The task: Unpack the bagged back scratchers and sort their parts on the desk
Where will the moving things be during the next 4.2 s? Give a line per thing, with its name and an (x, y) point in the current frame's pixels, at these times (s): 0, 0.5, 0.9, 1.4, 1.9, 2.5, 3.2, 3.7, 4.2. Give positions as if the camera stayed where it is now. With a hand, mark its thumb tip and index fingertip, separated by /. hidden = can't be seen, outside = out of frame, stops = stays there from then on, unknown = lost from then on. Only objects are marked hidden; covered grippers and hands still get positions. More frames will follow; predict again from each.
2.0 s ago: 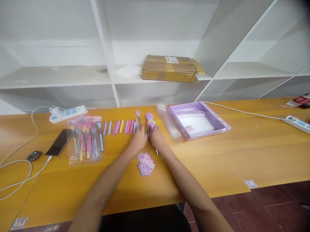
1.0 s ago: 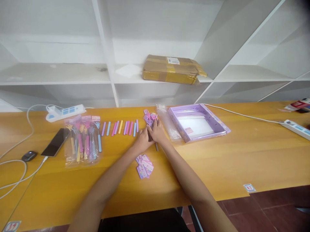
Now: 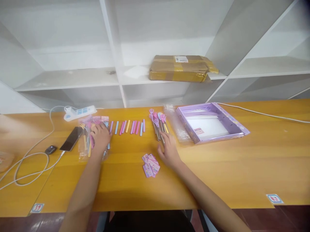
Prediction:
blue back scratcher: (108, 132) (111, 130) (144, 151) (146, 167) (142, 176) (135, 165) (157, 156) (154, 160) (153, 158)
clear plastic bag: (107, 135) (111, 132) (144, 153) (145, 169) (142, 176) (135, 166) (162, 146) (173, 136) (199, 98)
pink label card: (105, 119) (113, 119) (155, 136) (153, 141) (157, 152) (167, 145) hidden hidden hidden
blue handle grip: (108, 145) (122, 153) (136, 162) (141, 183) (132, 187) (124, 177) (148, 168) (143, 170) (141, 171)
left hand: (110, 132)/(101, 125) (111, 137)/(107, 131) (135, 163)/(141, 147) (154, 157)/(155, 150) (157, 169)/(158, 164) (145, 162)/(155, 160) (148, 172)/(157, 173) (150, 170)/(154, 173) (150, 167)/(154, 171)
right hand: (159, 144)/(159, 131) (167, 146)/(165, 136) (160, 148)/(161, 137) (155, 148)/(159, 148) (163, 146)/(160, 148) (168, 141)/(167, 146) (170, 128)/(166, 131) (178, 130)/(174, 129) (194, 102)/(191, 101)

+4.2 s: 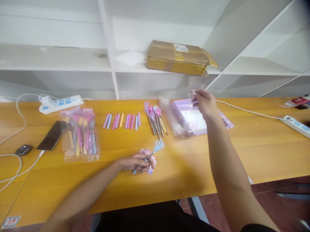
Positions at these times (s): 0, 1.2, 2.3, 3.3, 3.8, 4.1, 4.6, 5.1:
blue back scratcher: (151, 155) (163, 164) (160, 175) (158, 118) (161, 123) stops
clear plastic bag: (196, 92) (177, 114) stops
blue handle grip: (139, 168) (150, 164) (130, 160) (103, 121) (106, 121) stops
pink back scratcher: hidden hidden hidden hidden hidden (82, 130) (135, 171) (136, 169)
clear plastic bag: hidden hidden hidden hidden hidden (82, 131) (135, 173) (135, 172)
right hand: (192, 96)/(188, 96) (152, 159)/(158, 168) (159, 169)/(165, 183) (159, 118)/(158, 117) (166, 139)/(166, 143) (166, 138)/(169, 144) (155, 150)/(159, 147) (147, 148)/(152, 143)

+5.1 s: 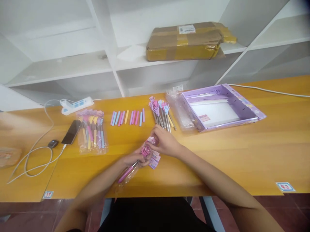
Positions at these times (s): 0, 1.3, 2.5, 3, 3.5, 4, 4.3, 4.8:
pink back scratcher: (137, 163) hidden (139, 166) (153, 148) (151, 153) stops
clear plastic bag: (136, 165) hidden (137, 169) (168, 120) (175, 119) (184, 106) (184, 105) (179, 107)
pink handle grip: (126, 174) hidden (131, 181) (144, 157) (144, 160) stops
right hand: (148, 143)/(152, 139) (157, 141)/(157, 142) (150, 143)/(148, 147) (174, 114)/(170, 125) (175, 122)/(174, 126) (182, 93)/(183, 89) (180, 98)/(185, 87) (168, 122)/(168, 124)

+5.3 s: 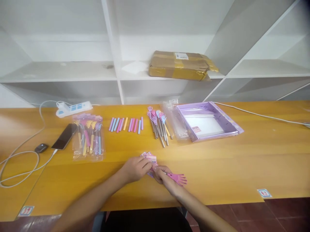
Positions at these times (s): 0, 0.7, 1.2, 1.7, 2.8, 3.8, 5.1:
pink back scratcher: (168, 175) (178, 190) (173, 182) (168, 188) (172, 129) (171, 132) (171, 132)
pink handle grip: (151, 168) (149, 178) (151, 173) (147, 187) (121, 122) (124, 123) (124, 123)
left hand: (150, 167)/(148, 168) (146, 180)/(139, 178) (150, 177)/(145, 175) (143, 188)/(138, 187) (123, 128)/(125, 122) (100, 137)/(98, 130) (92, 136)/(87, 131)
right hand: (152, 164)/(161, 177) (158, 179)/(171, 192) (151, 171)/(160, 183) (149, 180)/(157, 194) (167, 123)/(171, 126) (175, 140)/(175, 146) (176, 140)/(177, 146)

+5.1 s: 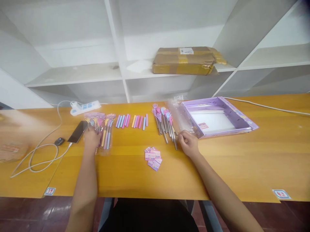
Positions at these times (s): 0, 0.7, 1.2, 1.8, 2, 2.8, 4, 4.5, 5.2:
pink back scratcher: (95, 133) (142, 165) (133, 160) (134, 162) (134, 163) (134, 160) (131, 162) (132, 158) (157, 152)
clear plastic bag: (95, 135) (141, 165) (134, 160) (134, 163) (134, 163) (146, 150) (184, 116) stops
pink label card: hidden (153, 138) (152, 142) (154, 145) (155, 146) hidden hidden hidden hidden
left hand: (101, 131)/(96, 127) (146, 168)/(149, 161) (146, 151)/(146, 155) (148, 156)/(148, 159) (148, 157)/(148, 160) (144, 151)/(146, 160) (145, 158)/(139, 164) (142, 150)/(139, 159) (148, 161)/(144, 167)
right hand: (180, 135)/(180, 141) (158, 145)/(160, 135) (156, 144)/(158, 139) (160, 145)/(158, 143) (160, 143)/(159, 145) (152, 150)/(149, 149) (183, 107)/(185, 109) (173, 117)/(177, 121) (161, 144)/(162, 153)

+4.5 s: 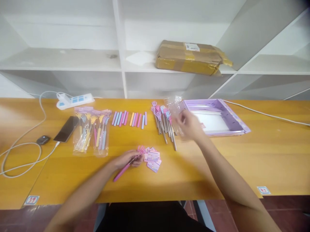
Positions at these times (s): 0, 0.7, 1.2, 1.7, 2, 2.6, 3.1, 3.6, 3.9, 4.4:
pink back scratcher: (131, 161) (160, 155) (158, 162) (158, 163) (162, 168) (169, 174) (165, 179) (166, 180) (167, 176) (163, 179)
left hand: (143, 152)/(139, 161) (150, 164)/(144, 170) (149, 163)/(145, 163) (148, 165)/(143, 163) (151, 170)/(145, 167) (155, 170)/(153, 170) (156, 180)/(153, 176) (158, 183)/(152, 184) (154, 172)/(152, 173) (152, 176)/(146, 172)
right hand: (176, 117)/(179, 121) (166, 147)/(165, 155) (148, 161)/(150, 171) (151, 161)/(160, 170) (156, 165)/(164, 175) (161, 166)/(167, 179) (161, 171)/(163, 186) (158, 170)/(163, 184) (160, 169)/(163, 180) (160, 172)/(158, 183)

